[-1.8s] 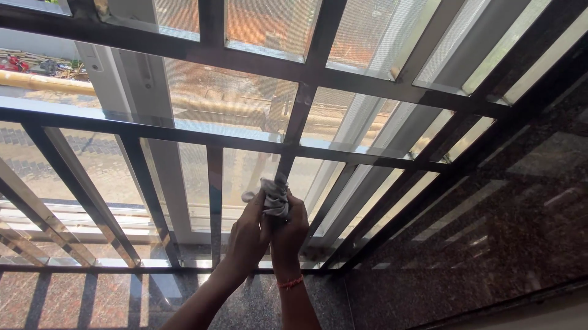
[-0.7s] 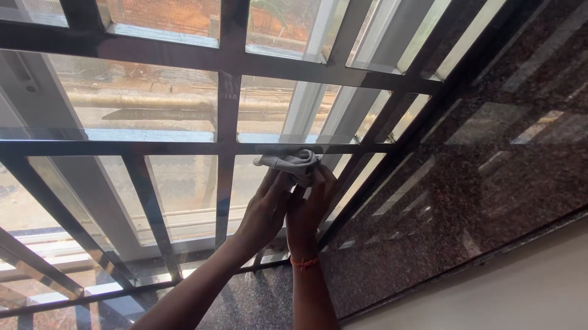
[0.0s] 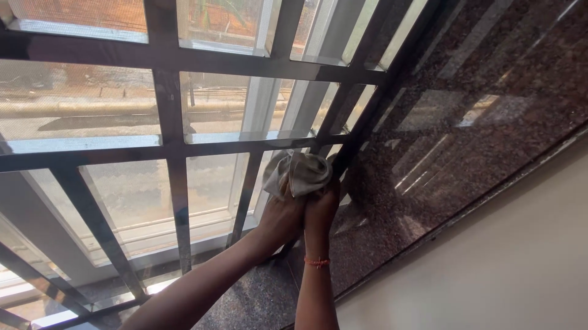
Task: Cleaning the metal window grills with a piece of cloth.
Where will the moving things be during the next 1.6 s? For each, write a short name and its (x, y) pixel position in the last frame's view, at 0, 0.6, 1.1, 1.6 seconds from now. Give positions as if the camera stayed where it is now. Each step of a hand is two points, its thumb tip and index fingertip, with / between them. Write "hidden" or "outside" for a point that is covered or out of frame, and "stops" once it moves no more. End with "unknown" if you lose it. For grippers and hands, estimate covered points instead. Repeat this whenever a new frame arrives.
grey cleaning cloth: (297, 173) (340, 163) (328, 159) (305, 161)
left hand: (305, 207)/(304, 179) (339, 194)/(339, 158) (330, 189)/(338, 158) (312, 190)/(318, 167)
right hand: (310, 180)/(325, 168) (354, 179)/(337, 162) (334, 188)/(346, 161) (305, 193)/(324, 166)

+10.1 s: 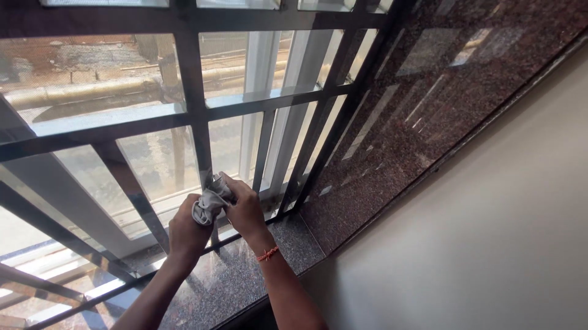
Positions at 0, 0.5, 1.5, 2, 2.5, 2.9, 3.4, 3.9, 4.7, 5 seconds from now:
grey cleaning cloth: (211, 201) (262, 173) outside outside outside outside outside outside outside outside
left hand: (215, 210)/(206, 200) (250, 171)/(246, 147) outside outside outside outside outside outside outside outside
right hand: (217, 195)/(224, 172) (262, 175)/(267, 165) outside outside outside outside outside outside outside outside

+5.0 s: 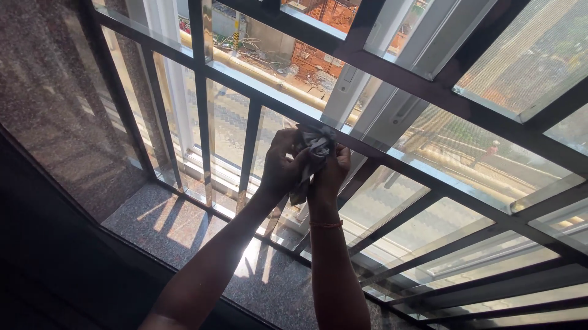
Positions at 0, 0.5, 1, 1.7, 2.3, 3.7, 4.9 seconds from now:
grey cleaning cloth: (313, 151) (283, 207) (283, 204) (299, 170) (279, 207) (256, 119) (244, 160)
left hand: (304, 148)/(304, 133) (280, 187)/(280, 187) (278, 196)/(277, 191) (290, 163)/(285, 167) (271, 205)/(272, 205) (238, 127)/(237, 117) (228, 155)/(236, 154)
right hand: (331, 140)/(329, 145) (298, 194)/(297, 200) (293, 195)/(292, 192) (297, 168)/(308, 168) (282, 203)/(290, 199) (249, 131)/(253, 128) (236, 155)/(246, 155)

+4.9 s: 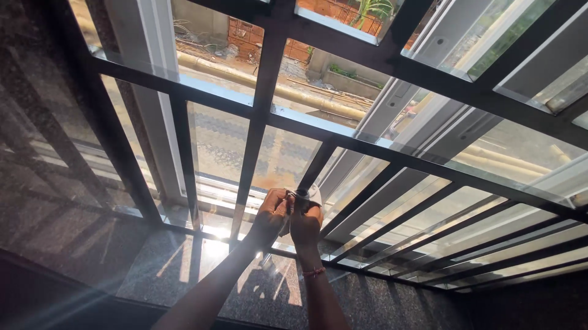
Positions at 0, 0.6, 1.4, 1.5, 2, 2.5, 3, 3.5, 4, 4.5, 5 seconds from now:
grey cleaning cloth: (303, 197) (233, 138) (91, 62) (91, 62) (197, 93) (297, 124) (138, 82) (109, 70) (239, 98) (105, 55) (200, 84)
left hand: (286, 196)/(291, 193) (230, 157)/(225, 140) (123, 109)/(91, 85) (131, 111)/(90, 85) (223, 138)/(188, 108) (302, 168)/(283, 133) (163, 128)/(126, 96) (143, 125)/(101, 85) (244, 147)/(234, 109) (131, 110)/(103, 70) (217, 129)/(188, 91)
right hand: (293, 194)/(301, 191) (232, 154)/(240, 142) (90, 89)/(71, 63) (80, 87)/(62, 59) (204, 114)/(195, 94) (298, 142)/(300, 126) (142, 118)/(132, 95) (126, 97)/(114, 69) (246, 129)/(253, 114) (122, 90)/(126, 74) (210, 116)/(212, 97)

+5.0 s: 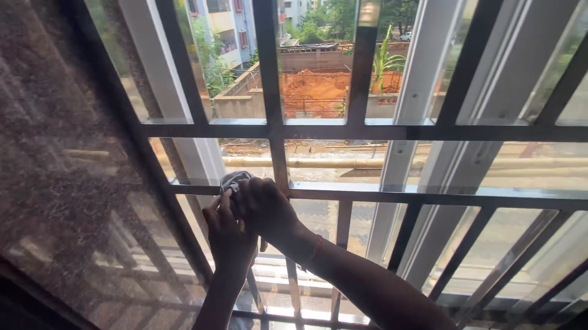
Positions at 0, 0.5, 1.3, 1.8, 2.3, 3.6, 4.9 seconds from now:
grey cleaning cloth: (236, 184) (394, 192) (410, 205) outside outside outside outside
left hand: (253, 212)/(229, 191) (401, 222)/(393, 198) (405, 203)/(399, 183) outside outside outside outside
right hand: (246, 204)/(245, 190) (394, 210)/(403, 205) (406, 204)/(413, 188) outside outside outside outside

